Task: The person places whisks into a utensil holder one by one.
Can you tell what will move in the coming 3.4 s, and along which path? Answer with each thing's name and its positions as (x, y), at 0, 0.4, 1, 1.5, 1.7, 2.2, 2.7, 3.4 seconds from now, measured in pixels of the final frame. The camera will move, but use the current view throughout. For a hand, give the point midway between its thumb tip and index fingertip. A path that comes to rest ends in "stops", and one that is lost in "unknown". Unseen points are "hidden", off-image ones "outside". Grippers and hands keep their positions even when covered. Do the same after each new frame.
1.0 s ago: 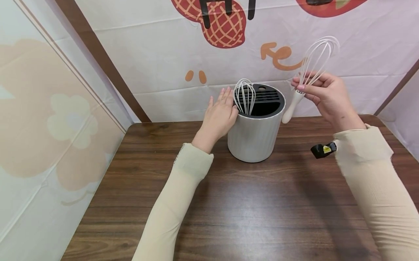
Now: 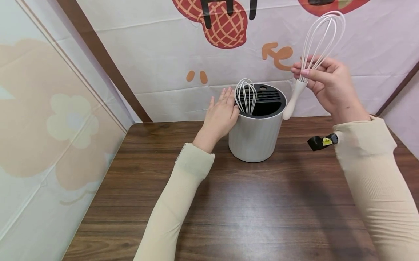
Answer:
white wire whisk: (308, 69) (311, 59) (295, 60) (283, 76) (281, 79) (280, 86) (278, 91) (277, 98)
right hand: (293, 66) (295, 58) (280, 59) (269, 73) (267, 76) (266, 80) stops

